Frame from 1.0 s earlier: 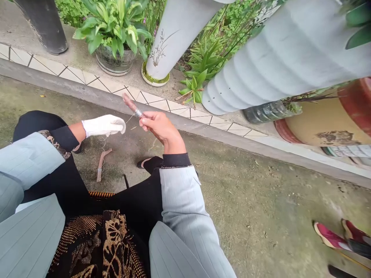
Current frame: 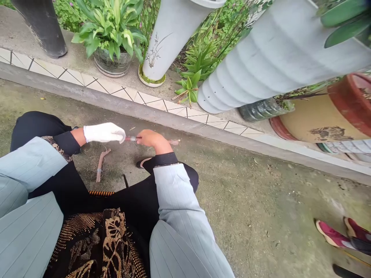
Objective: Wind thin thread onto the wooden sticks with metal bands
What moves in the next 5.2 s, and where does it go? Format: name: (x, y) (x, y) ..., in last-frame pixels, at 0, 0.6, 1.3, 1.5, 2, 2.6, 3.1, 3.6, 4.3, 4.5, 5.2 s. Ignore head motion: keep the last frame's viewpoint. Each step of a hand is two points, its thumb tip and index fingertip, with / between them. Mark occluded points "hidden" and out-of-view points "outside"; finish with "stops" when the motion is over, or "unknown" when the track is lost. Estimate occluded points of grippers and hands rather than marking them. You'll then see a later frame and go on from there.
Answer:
straight wooden stick with metal band: (148, 141) (147, 136) (148, 123) (147, 137) (151, 122) (139, 141) (147, 138) (146, 125) (136, 140) (148, 121) (146, 121)
bent wooden stick with metal band: (100, 164) (100, 164) (100, 164) (100, 164) (100, 164) (110, 153) (108, 148) stops
left hand: (123, 140)/(120, 143) (122, 142)/(120, 147) (126, 140)/(122, 144) (123, 142)/(119, 146) (126, 140)/(122, 146) (123, 131)/(118, 135) (125, 140)/(119, 144) (124, 143)/(118, 146) (123, 136)/(119, 138) (125, 137)/(122, 142) (122, 129)/(119, 134)
right hand: (138, 144)/(138, 145) (138, 136)/(138, 137) (142, 122)/(142, 124) (138, 138)/(138, 140) (145, 119)/(145, 120) (133, 147)/(131, 147) (136, 138)/(136, 140) (140, 124)/(140, 126) (130, 145)/(126, 144) (141, 116)/(139, 119) (142, 118)/(137, 120)

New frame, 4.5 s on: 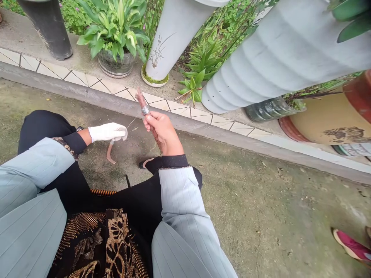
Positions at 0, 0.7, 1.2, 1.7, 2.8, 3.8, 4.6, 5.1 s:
straight wooden stick with metal band: (150, 120) (149, 120) (140, 141) (153, 133) (141, 131) (160, 114) (151, 121) (149, 120)
left hand: (127, 136)/(124, 141) (124, 128)/(121, 133) (122, 128)/(119, 132) (121, 142)/(118, 146) (123, 128)/(120, 133) (126, 133)/(122, 139) (123, 137)/(119, 141) (123, 128)/(122, 133)
right hand: (143, 115)/(142, 119) (144, 116)/(140, 119) (133, 146)/(129, 145) (142, 133)/(142, 133) (133, 131)/(133, 133) (153, 109)/(150, 113) (142, 117)/(144, 120) (140, 119)/(139, 121)

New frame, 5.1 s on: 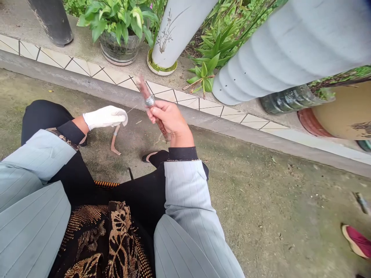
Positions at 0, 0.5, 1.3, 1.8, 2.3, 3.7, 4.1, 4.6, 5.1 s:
straight wooden stick with metal band: (155, 110) (139, 137) (136, 144) (155, 123) (150, 120) (139, 137) (157, 104) (157, 102) (146, 135)
thin thread: (133, 109) (126, 129) (124, 132) (136, 124) hidden (124, 123) (137, 115) (134, 109) (132, 126)
left hand: (127, 120)/(125, 126) (124, 122)/(123, 125) (123, 121)/(121, 125) (127, 134)/(124, 138) (127, 121)/(124, 126) (120, 112)/(120, 118) (126, 129)/(123, 135) (128, 119)/(126, 126) (128, 119)/(126, 124)
right hand: (145, 109)/(144, 112) (135, 140)/(136, 140) (132, 147)/(133, 149) (144, 123)/(146, 125) (141, 121)/(142, 123) (135, 139)/(136, 139) (148, 102)/(148, 107) (153, 100)/(146, 105) (142, 138)/(144, 139)

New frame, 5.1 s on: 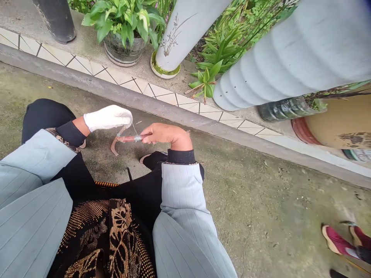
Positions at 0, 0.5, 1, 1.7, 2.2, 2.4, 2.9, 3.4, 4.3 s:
straight wooden stick with metal band: (148, 138) (166, 110) (158, 117) (150, 137) (160, 112) (154, 134) (163, 114) (134, 145) (150, 124)
thin thread: (134, 129) (144, 120) (139, 123) (133, 126) (142, 119) (143, 119) (143, 119) hidden hidden
left hand: (131, 123)/(129, 127) (132, 135)/(130, 140) (129, 118)/(128, 123) (126, 115)/(126, 120) (133, 135)/(130, 140) (130, 128)/(127, 132) (130, 136)/(126, 139) (125, 125)/(122, 129) (128, 125)/(126, 131)
right hand: (144, 141)/(145, 142) (157, 108)/(156, 112) (151, 118)/(147, 119) (144, 141)/(144, 144) (149, 108)/(150, 115) (140, 137)/(144, 140) (157, 102)/(156, 112) (126, 151)/(130, 152) (142, 117)/(141, 124)

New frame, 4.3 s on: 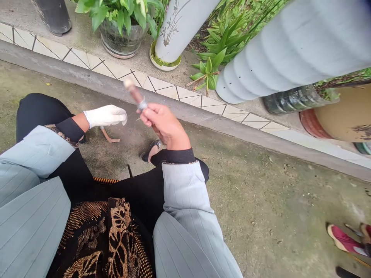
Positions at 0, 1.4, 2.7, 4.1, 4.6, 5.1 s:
straight wooden stick with metal band: (148, 116) (154, 128) (131, 141) (144, 134) (145, 124) (131, 144)
thin thread: hidden hidden hidden hidden (125, 122) (116, 138)
left hand: (126, 119)/(124, 125) (125, 134)/(121, 137) (112, 139)/(111, 142) (115, 140)/(114, 142) (115, 134)/(114, 139) (112, 132)/(112, 135)
right hand: (139, 108)/(139, 116) (138, 127)/(142, 129) (117, 142)/(121, 145) (130, 133)/(133, 133) (135, 117)/(139, 125) (121, 150)/(123, 151)

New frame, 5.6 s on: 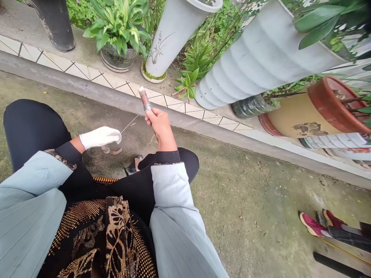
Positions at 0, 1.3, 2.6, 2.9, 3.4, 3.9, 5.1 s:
straight wooden stick with metal band: (150, 114) (131, 146) (141, 126) (129, 148) (146, 120) (136, 141) (131, 140)
thin thread: (130, 124) hidden (126, 130) (115, 142) (129, 124) hidden hidden
left hand: (120, 138)/(119, 143) (117, 134)/(114, 138) (120, 144)/(118, 148) (113, 135)/(112, 138) (119, 139)/(118, 144) (112, 132)/(112, 131) (118, 135)/(117, 139)
right hand: (144, 110)/(142, 116) (124, 151)/(123, 152) (132, 122)/(133, 125) (122, 154)/(123, 154) (140, 111)/(140, 118) (126, 145)/(127, 146) (123, 144)/(123, 145)

